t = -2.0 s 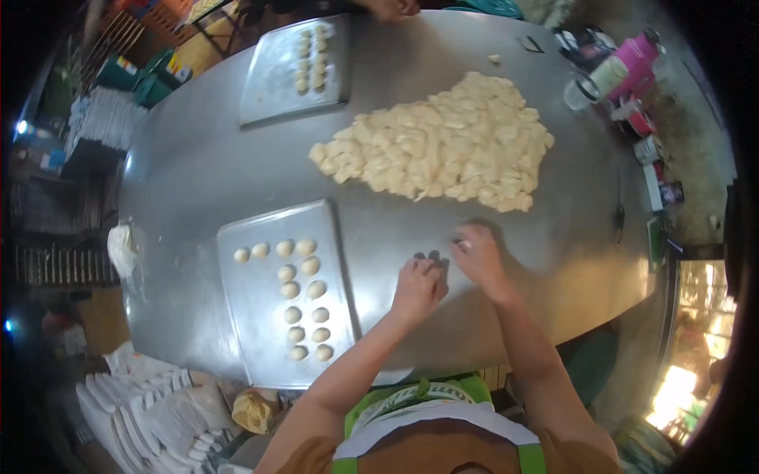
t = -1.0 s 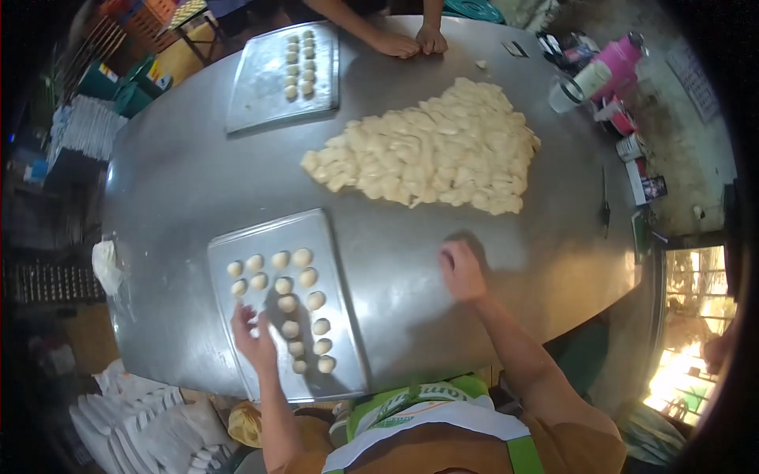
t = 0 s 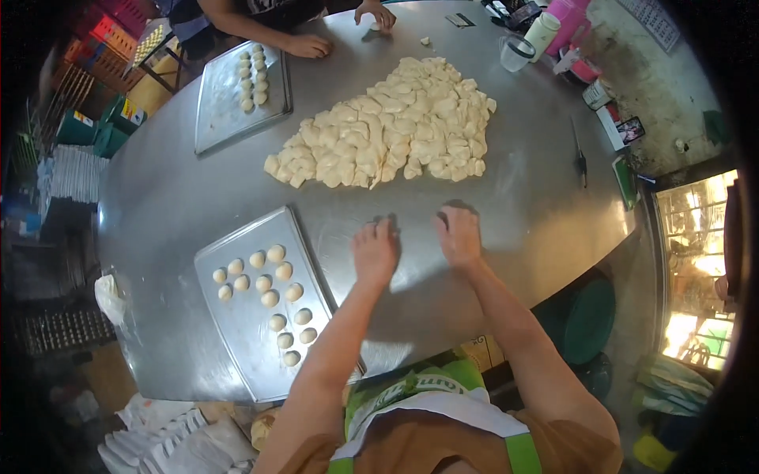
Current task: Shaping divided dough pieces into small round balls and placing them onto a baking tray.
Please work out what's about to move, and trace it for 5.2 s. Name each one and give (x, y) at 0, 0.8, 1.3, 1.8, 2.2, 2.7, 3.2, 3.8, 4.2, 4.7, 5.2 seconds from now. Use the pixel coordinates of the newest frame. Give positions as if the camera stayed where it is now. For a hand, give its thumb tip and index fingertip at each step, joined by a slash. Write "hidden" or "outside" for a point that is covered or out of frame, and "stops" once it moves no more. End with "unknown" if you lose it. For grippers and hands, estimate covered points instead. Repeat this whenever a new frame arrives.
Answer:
small dough ball: (375, 241) (343, 250) (323, 298) (234, 315) stops
small dough ball: (452, 225) (441, 217) (370, 258) (249, 307) stops
small dough ball: hidden hidden hidden hidden hidden (366, 291) (382, 291) (348, 260) (362, 253) (241, 333) (241, 339)
small dough ball: hidden hidden hidden hidden (427, 138) (487, 295) (437, 276) (456, 227) (428, 238) (261, 323) (260, 326)
left hand: (393, 245)/(389, 234) (359, 248)/(356, 242) (332, 306)/(325, 293) (244, 321)/(229, 312) (389, 231)/(389, 219) (380, 281)/(377, 279) (399, 283)/(397, 275) (364, 256)/(364, 247) (373, 250)/(374, 243) (253, 335)/(246, 327) (277, 310)/(262, 301)
right hand: (440, 231)/(444, 224) (425, 221)/(424, 215) (375, 264)/(370, 251) (296, 299)/(293, 289) (426, 142)/(425, 133) (480, 295)/(485, 287) (424, 269)/(424, 263) (435, 237)/(431, 230) (424, 240)/(423, 230) (270, 329)/(263, 320) (410, 165)/(408, 159)

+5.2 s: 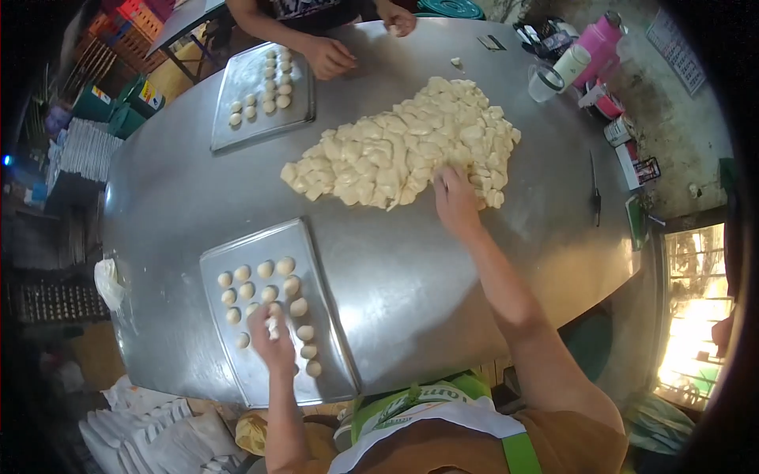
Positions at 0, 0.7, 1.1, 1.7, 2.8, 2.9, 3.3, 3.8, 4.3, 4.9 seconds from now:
small dough ball: hidden (419, 156) (386, 246) (388, 291) (395, 260) (415, 269) (399, 235) (401, 238) (268, 364) (256, 358)
small dough ball: (448, 174) (486, 320) (495, 342) hidden (482, 256) (466, 253) (461, 229) (451, 220) (298, 340) (265, 350)
left hand: (283, 315)/(269, 304) (415, 161)/(411, 147) (375, 276)/(376, 266) (375, 288)/(380, 271) (413, 260)/(410, 250) (422, 274)/(421, 264) (408, 246)/(408, 234) (411, 239)/(408, 235) (285, 356)/(278, 346) (275, 337)/(266, 327)
right hand: (436, 186)/(435, 180) (476, 320)/(486, 314) (488, 339)/(498, 337) (405, 296)/(403, 269) (469, 256)/(475, 248) (455, 255)/(457, 248) (448, 236)/(446, 234) (438, 222)/(442, 221) (313, 340)/(305, 329) (419, 244)/(419, 236)

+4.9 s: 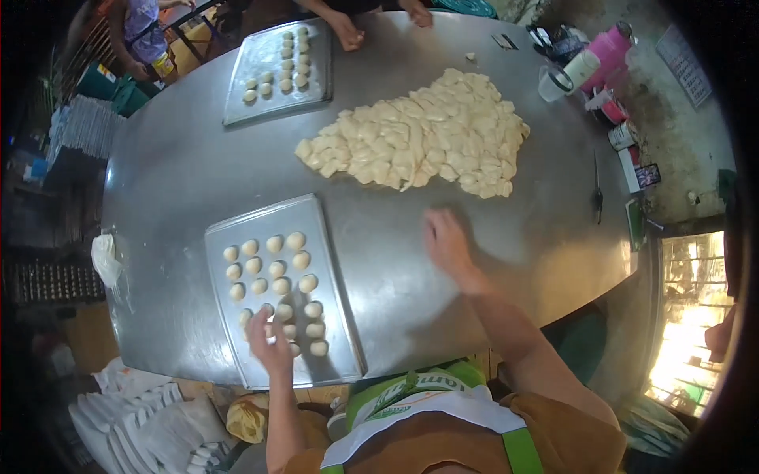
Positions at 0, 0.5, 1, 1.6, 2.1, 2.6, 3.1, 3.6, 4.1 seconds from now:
metal baking tray: (282, 293) (282, 293) (282, 293) (282, 293) (282, 293) (282, 293) (282, 293) (283, 296) (250, 323)
small dough ball: hidden (418, 165) (388, 248) (390, 263) (387, 303) (408, 239) (279, 326) stops
small dough ball: hidden (445, 287) (472, 241) (429, 258) (436, 264) (456, 231) (306, 324) (299, 320) (299, 320)
left hand: (278, 316)/(270, 306) (442, 164)/(440, 161) (414, 256)/(415, 242) (414, 254)/(414, 243) (417, 286)/(416, 277) (419, 243)/(417, 236) (265, 350)/(259, 342) (243, 359)/(243, 357) (250, 380)/(257, 381)
right hand: (427, 227)/(427, 219) (467, 277)/(471, 269) (476, 242)/(481, 234) (442, 241)/(443, 231) (444, 243)/(443, 232) (447, 231)/(449, 218) (289, 351)/(284, 342) (363, 327)/(368, 323) (338, 341)/(333, 329)

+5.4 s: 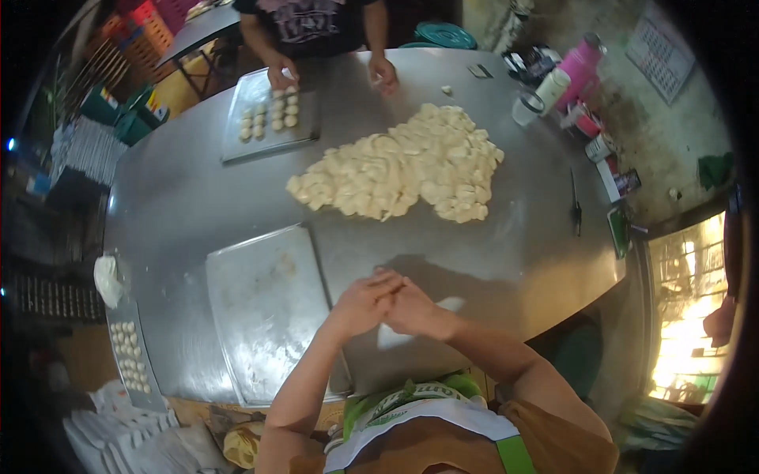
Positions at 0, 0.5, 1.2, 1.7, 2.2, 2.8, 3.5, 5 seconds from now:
small dough ball: hidden (435, 195) (371, 293) (361, 272) (358, 252) (279, 271) (267, 270) (267, 270)
small dough ball: hidden (467, 210) (474, 303) (469, 271) (439, 239) (314, 267) (285, 264) (285, 264)
small dough ball: hidden hidden hidden hidden hidden hidden (375, 170) (429, 260)
left hand: (399, 307)/(410, 286) (439, 199)/(435, 185) (389, 291)/(383, 280) (374, 267)/(372, 261) (374, 248)/(371, 243) (287, 280)/(282, 267) (313, 270)/(304, 253) (403, 278)/(404, 268)
right hand: (382, 316)/(373, 302) (459, 214)/(464, 215) (454, 307)/(461, 298) (450, 274)/(447, 267) (427, 244)/(429, 241) (325, 272)/(320, 262) (386, 173)/(377, 164) (423, 266)/(420, 261)

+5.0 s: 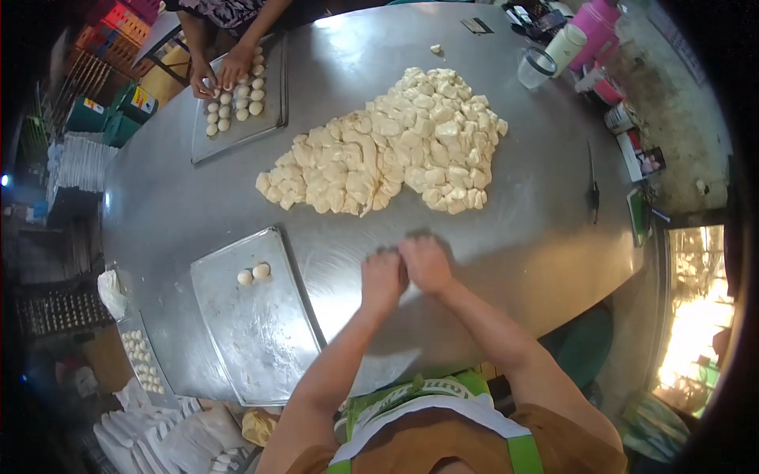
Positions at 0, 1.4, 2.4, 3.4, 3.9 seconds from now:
small dough ball: (384, 268) (249, 296) stops
small dough ball: (419, 254) (270, 289) stops
small dough ball: hidden hidden (353, 320) (359, 298) (352, 290)
small dough ball: hidden (378, 134) (476, 321) (430, 269) (420, 261)
left hand: (392, 271)/(392, 261) (285, 305)/(270, 292) (367, 307)/(365, 306) (377, 287)/(375, 278) (364, 289)/(366, 275)
right hand: (413, 258)/(410, 253) (376, 143)/(375, 135) (463, 316)/(469, 309) (414, 267)/(412, 258) (411, 262)/(410, 248)

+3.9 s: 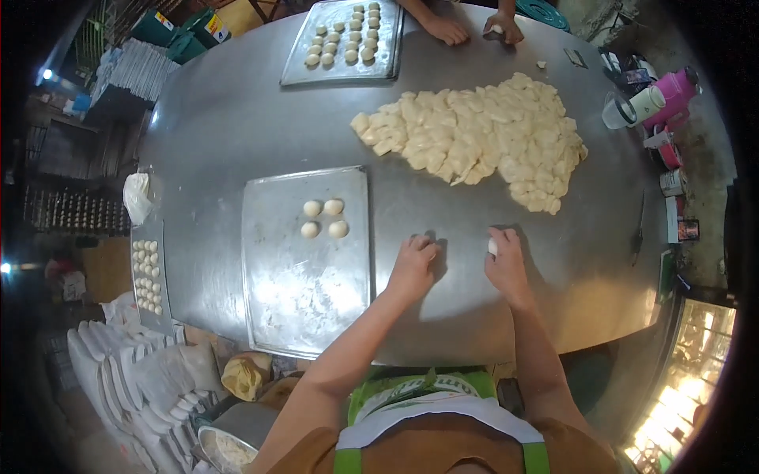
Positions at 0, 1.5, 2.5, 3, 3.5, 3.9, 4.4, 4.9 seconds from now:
small dough ball: (423, 254) (314, 251) stops
small dough ball: (493, 245) (340, 252) stops
small dough ball: hidden (427, 262) (422, 275) (429, 251) (438, 255) (430, 222) (316, 276) (318, 279)
small dough ball: hidden (514, 324) (504, 272) (500, 252) (493, 256) (493, 225) (356, 279) (340, 279)
left hand: (430, 258)/(436, 245) (438, 251)/(431, 244) (431, 275)/(434, 264) (440, 250)/(440, 244) (445, 253)/(447, 244) (435, 218)/(433, 215) (330, 283)/(326, 268) (334, 286)/(329, 272)
right hand: (480, 246)/(484, 232) (507, 331)/(516, 322) (488, 270)/(486, 261) (488, 245)/(491, 238) (486, 245)/(487, 236) (481, 225)/(486, 219) (364, 283)/(364, 271) (461, 189)/(465, 184)

